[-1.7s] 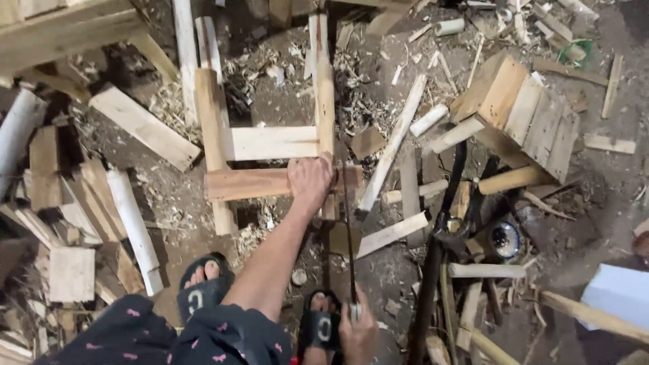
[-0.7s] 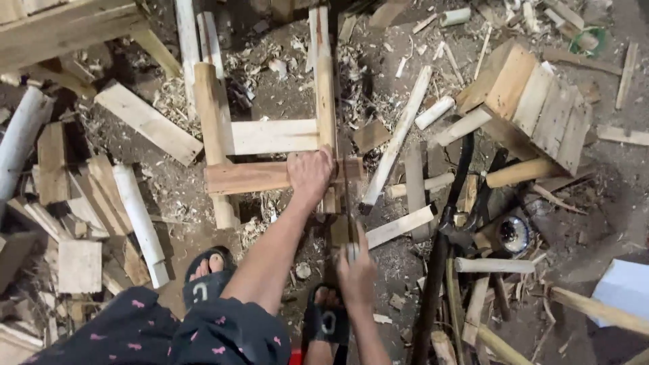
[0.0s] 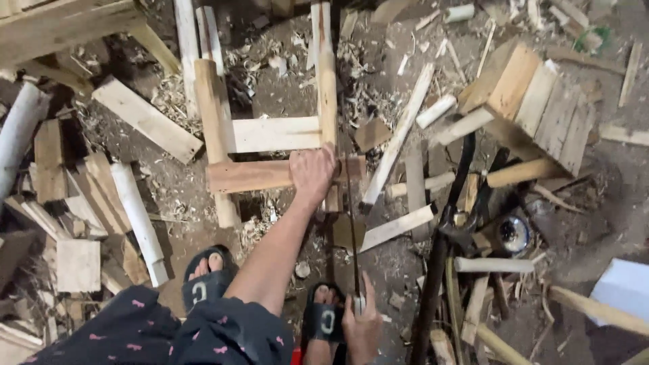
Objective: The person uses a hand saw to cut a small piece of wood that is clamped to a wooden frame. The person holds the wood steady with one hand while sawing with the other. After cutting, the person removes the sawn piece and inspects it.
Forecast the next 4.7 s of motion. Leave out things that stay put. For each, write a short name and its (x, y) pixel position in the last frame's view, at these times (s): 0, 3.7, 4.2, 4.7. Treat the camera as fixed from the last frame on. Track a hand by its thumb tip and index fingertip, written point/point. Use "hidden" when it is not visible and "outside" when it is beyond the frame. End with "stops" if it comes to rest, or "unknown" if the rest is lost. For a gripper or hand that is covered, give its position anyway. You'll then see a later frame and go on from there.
right hand: (348, 298)/(365, 271) outside (572, 248)/(579, 233) (340, 304)/(374, 274)

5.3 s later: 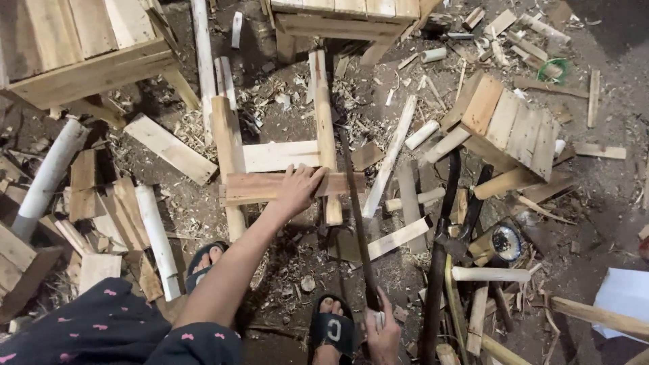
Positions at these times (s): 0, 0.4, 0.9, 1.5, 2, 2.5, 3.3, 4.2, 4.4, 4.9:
hand saw with white handle: (360, 228) (368, 215) (352, 212) (350, 210) (351, 189) (345, 185) (350, 206) (355, 211) (351, 219) (356, 216)
left hand: (308, 195)/(326, 168) (332, 170)/(319, 175) (332, 171)/(324, 172) (329, 166)/(320, 186) (328, 168)/(322, 188) (325, 172)/(319, 173) (330, 166)/(319, 188) (329, 164)/(322, 175) (321, 165)/(319, 159) (329, 166)/(323, 161)
right hand: (371, 311)/(379, 290) (359, 303)/(370, 288) (352, 286)/(362, 270) (348, 288)/(359, 270) (348, 265)/(358, 250) (344, 255)/(351, 241) (349, 278)/(359, 260) (356, 285)/(364, 268) (352, 289)/(362, 268) (356, 291)/(366, 272)

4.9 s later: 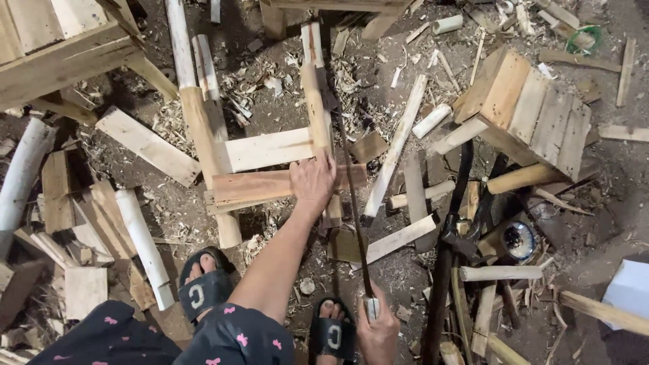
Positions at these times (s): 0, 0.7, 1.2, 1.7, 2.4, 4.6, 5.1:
hand saw with white handle: (358, 223) (351, 193) (353, 212) (358, 232) (351, 192) (347, 205) (337, 202)
reddish-brown wooden plank: (289, 184) (288, 182) (289, 187) (289, 180) (290, 184) (364, 239) (337, 226)
right hand: (359, 302)/(369, 280) (353, 271)/(364, 252) (354, 281)/(363, 263) (363, 305)/(365, 291) (353, 261)/(361, 246) (351, 258)/(358, 250) (340, 261)/(349, 241)

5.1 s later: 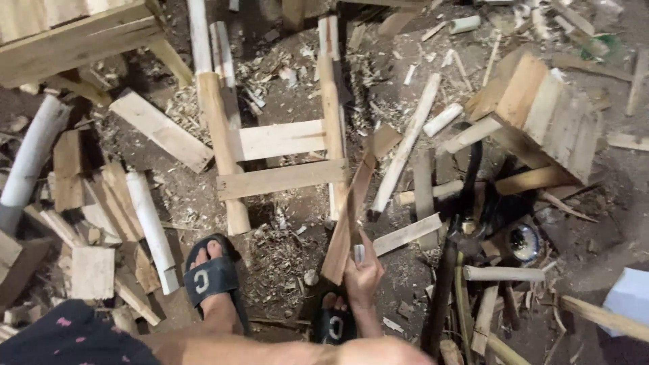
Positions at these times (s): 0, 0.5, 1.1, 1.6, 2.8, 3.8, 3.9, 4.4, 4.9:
hand saw with white handle: (352, 193) (353, 190) (395, 158) (409, 170) (369, 182) (365, 180) (362, 169) (367, 181) (367, 193)
reddish-brown wooden plank: (350, 216) (352, 214) (356, 196) (296, 166) (301, 173) stops
right hand: (351, 251)/(362, 231) (353, 250)/(364, 229) (372, 252)/(386, 239) (380, 257)/(392, 247) (362, 262)/(373, 248) (361, 262)/(371, 245) (359, 251)/(367, 233) (360, 264)/(373, 249) (367, 273)/(377, 258)

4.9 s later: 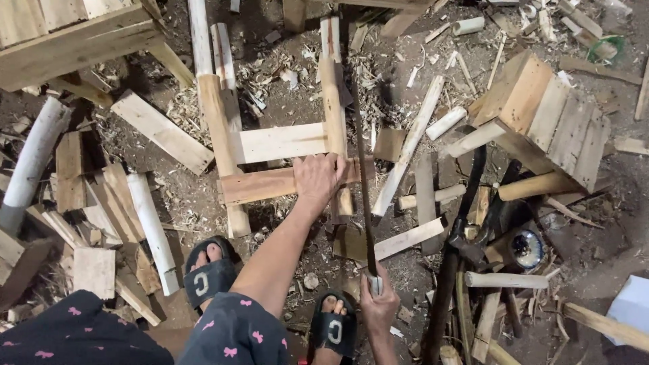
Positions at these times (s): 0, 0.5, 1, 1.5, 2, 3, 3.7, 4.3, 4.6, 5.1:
hand saw with white handle: (365, 198) (364, 203) (360, 189) (362, 190) (365, 234) (359, 186) (364, 214) (358, 174) (363, 206) (372, 188)
reddish-brown wooden plank: (297, 179) (298, 179) (297, 181) (298, 179) (299, 183) (298, 185) (299, 180) (299, 176) (300, 180) (312, 175)
right hand: (365, 278)/(375, 263) (361, 284)/(374, 270) (359, 268)/(369, 252) (360, 270)/(374, 255) (362, 299)/(371, 286) (358, 255)/(367, 238) (361, 287)/(372, 274) (356, 258)/(367, 236) (358, 278)/(370, 259) (360, 271)/(370, 256)

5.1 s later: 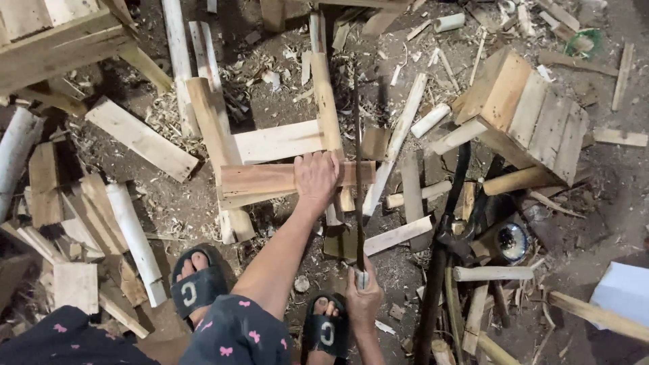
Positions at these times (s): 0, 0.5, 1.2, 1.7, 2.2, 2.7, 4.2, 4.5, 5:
hand saw with white handle: (359, 188) (340, 199) (346, 189) (345, 193) (346, 184) (346, 180) (354, 219) (356, 230) (357, 235)
reddish-brown wooden plank: (298, 177) (277, 178) (284, 180) (282, 184) (286, 185) stops
left hand: (335, 157)/(327, 171) (310, 162)/(311, 156) (323, 153)/(315, 174) (330, 168)/(317, 161) (325, 156)/(317, 176) (320, 162)/(313, 171) (320, 157)/(318, 173) stops
right hand: (350, 271)/(360, 256) (340, 271)/(354, 249) (343, 263)/(354, 243) (343, 262)/(354, 242) (344, 252)/(356, 235) (344, 260)/(358, 239) (355, 291)/(366, 270) (352, 296)/(365, 280) (353, 304)/(367, 284)

